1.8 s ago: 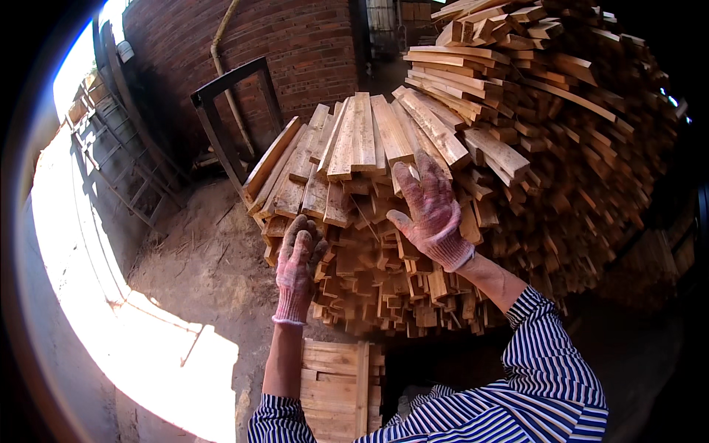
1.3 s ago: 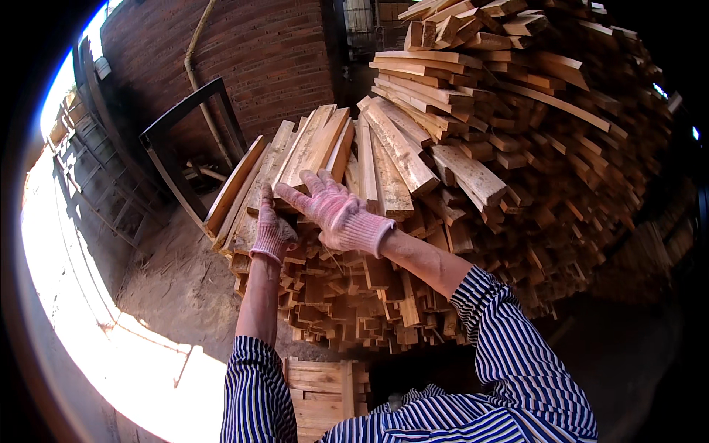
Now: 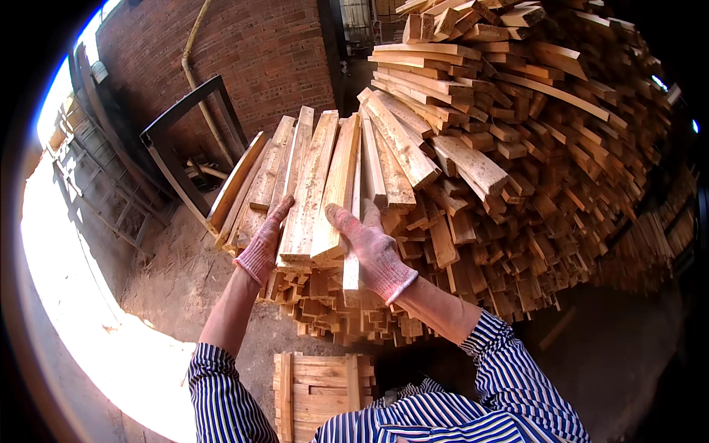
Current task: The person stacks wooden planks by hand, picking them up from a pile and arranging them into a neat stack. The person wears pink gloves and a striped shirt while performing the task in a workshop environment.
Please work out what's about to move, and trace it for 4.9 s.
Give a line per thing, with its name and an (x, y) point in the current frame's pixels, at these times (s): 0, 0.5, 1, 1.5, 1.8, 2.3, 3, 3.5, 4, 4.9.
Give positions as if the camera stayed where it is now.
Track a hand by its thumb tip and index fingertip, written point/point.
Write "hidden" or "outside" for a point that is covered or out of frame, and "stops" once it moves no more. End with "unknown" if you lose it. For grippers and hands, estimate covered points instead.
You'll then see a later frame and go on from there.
bundle of wooden planks: (323, 194) (330, 258) (354, 268) (352, 291) (331, 325) (225, 405) (314, 439) (263, 417) (310, 405) (318, 401)
left hand: (290, 196)/(301, 196) (288, 275)/(306, 271) (330, 271)/(338, 270) (355, 363)/(337, 319) (326, 386)/(301, 345) outside/(279, 433) (321, 442)/(301, 434) (293, 433)/(282, 425) (315, 417)/(322, 427) (276, 377)/(278, 378)
right hand: (336, 210)/(365, 198) (330, 318)/(372, 270) (390, 259)/(379, 252) (398, 339)/(382, 328) (371, 389)/(358, 372) (310, 431)/(283, 398) (308, 427)/(296, 420) (296, 420)/(278, 409) (314, 396)/(308, 378) (367, 347)/(374, 312)

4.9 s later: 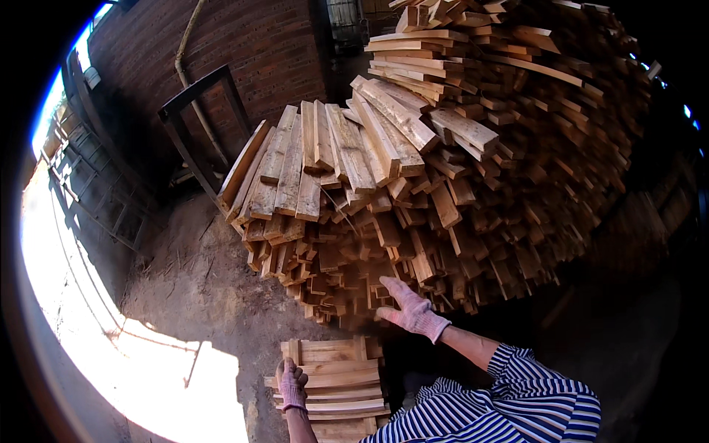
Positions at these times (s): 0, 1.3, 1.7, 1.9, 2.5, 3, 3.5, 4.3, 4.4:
bundle of wooden planks: (360, 144) (359, 125) (358, 153) (354, 182) (351, 207) (362, 210) (322, 296) outside outside
left hand: (287, 359)/(289, 361) (344, 135)/(346, 131) (368, 156)/(364, 161) (373, 240)/(332, 190) (306, 167)/(289, 163) (305, 199)/(299, 205) (341, 396)/(310, 356) outside outside
right hand: (380, 313)/(384, 277) (337, 188)/(358, 155) (383, 167)/(391, 163) (354, 232)/(356, 196) (377, 227)/(343, 234) (384, 218)/(360, 227) (365, 362)/(351, 343) outside/(308, 437) outside/(306, 436)

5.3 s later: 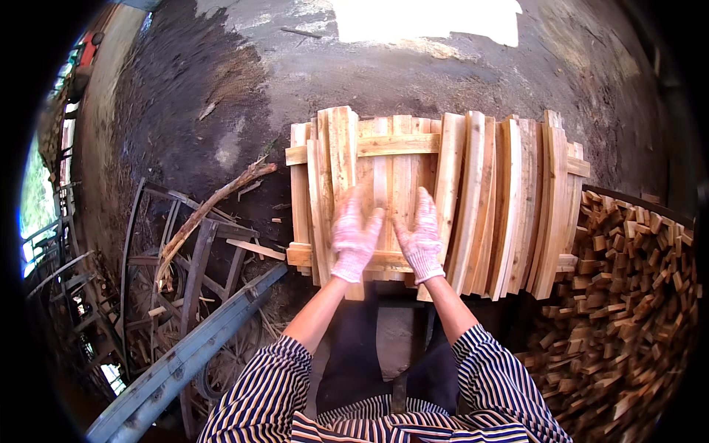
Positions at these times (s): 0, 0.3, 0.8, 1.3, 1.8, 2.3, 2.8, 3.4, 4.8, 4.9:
bundle of wooden planks: (338, 194) (334, 199) (322, 200) (331, 187) (324, 194) (325, 195) (313, 196) stops
left hand: (385, 211)/(357, 185) (329, 202)/(308, 193) (304, 203)/(304, 198) (352, 189)/(314, 175) (333, 194)/(304, 176) (311, 194)/(287, 178) (303, 185)/(293, 174) (301, 186)/(292, 171) (443, 183)/(433, 183) (436, 181)/(434, 182)
right hand: (394, 217)/(425, 187) (331, 207)/(360, 187) (343, 226)/(383, 189) (390, 216)/(432, 196) (390, 211)/(430, 195) (348, 202)/(376, 182) (318, 208)/(332, 185) (387, 209)/(415, 187) (443, 212)/(469, 190) (441, 212)/(466, 188)

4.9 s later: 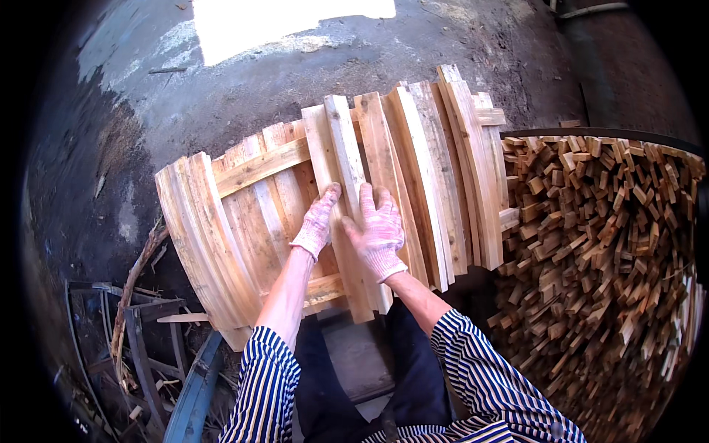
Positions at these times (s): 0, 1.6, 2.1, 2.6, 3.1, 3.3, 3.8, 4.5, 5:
bundle of wooden planks: (438, 183) (438, 183) (438, 183) (438, 183) (449, 176) (451, 178) (455, 184) (474, 172) (476, 179)
bundle of wooden planks: (206, 246) (206, 246) (220, 255) (225, 249) (207, 246) stops
left hand: (333, 186)/(335, 187) (257, 217)/(237, 207) (190, 234)/(170, 235) (197, 236)/(208, 232) (187, 238)/(176, 233) (186, 232)/(180, 230) stops
right hand: (349, 220)/(370, 183) (350, 219)/(365, 184) (308, 229)/(327, 207) (285, 239)/(312, 229) (401, 187)/(435, 167) (421, 196)/(441, 173) (309, 223)/(326, 202) (433, 185)/(454, 158) (342, 213)/(366, 182)

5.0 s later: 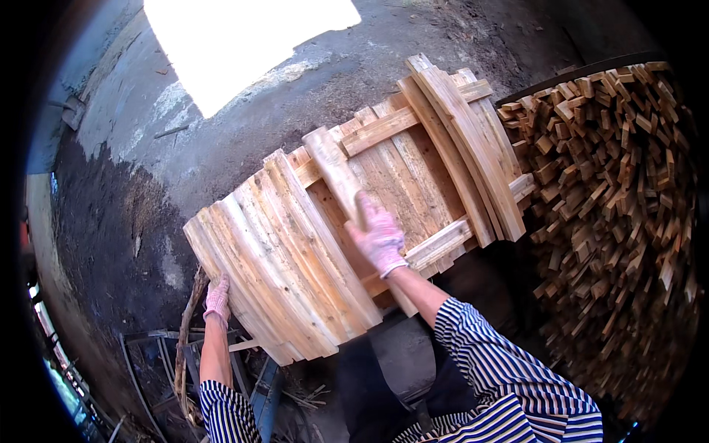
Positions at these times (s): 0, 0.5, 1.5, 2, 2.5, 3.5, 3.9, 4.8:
bundle of wooden planks: (465, 155) (460, 144) (450, 155) (450, 155) (440, 151) hidden hidden hidden
left hand: (221, 278)/(219, 276) (256, 270)/(220, 256) (343, 268)/(298, 215) (340, 269)/(294, 215) (339, 269)/(293, 214) (337, 275)/(291, 223) (332, 275)/(285, 221) unknown
right hand: (351, 224)/(364, 190) (463, 154)/(472, 128) (369, 210)/(378, 186) (427, 197)/(427, 166) (478, 163)/(482, 135) (451, 159)/(455, 131) (395, 206)/(403, 177) (692, 201)/(692, 196)

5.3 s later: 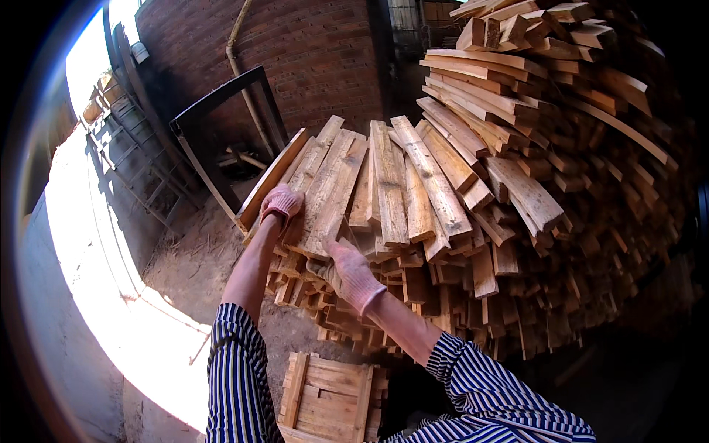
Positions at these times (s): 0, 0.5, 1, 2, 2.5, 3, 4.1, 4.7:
bundle of wooden planks: (323, 188) (318, 194) (323, 169) (306, 243) (327, 310) (282, 398) outside outside
left hand: (306, 192)/(289, 193) (304, 197)/(281, 200) (295, 182)/(289, 192) (296, 261)/(276, 253) (320, 365)/(296, 339) (282, 422)/(292, 402) outside outside
right hand: (327, 236)/(329, 234) (321, 234)/(328, 233) (308, 210)/(298, 215) (313, 287)/(309, 269) (342, 342)/(327, 337) outside/(308, 403) outside (320, 442)/(313, 430)

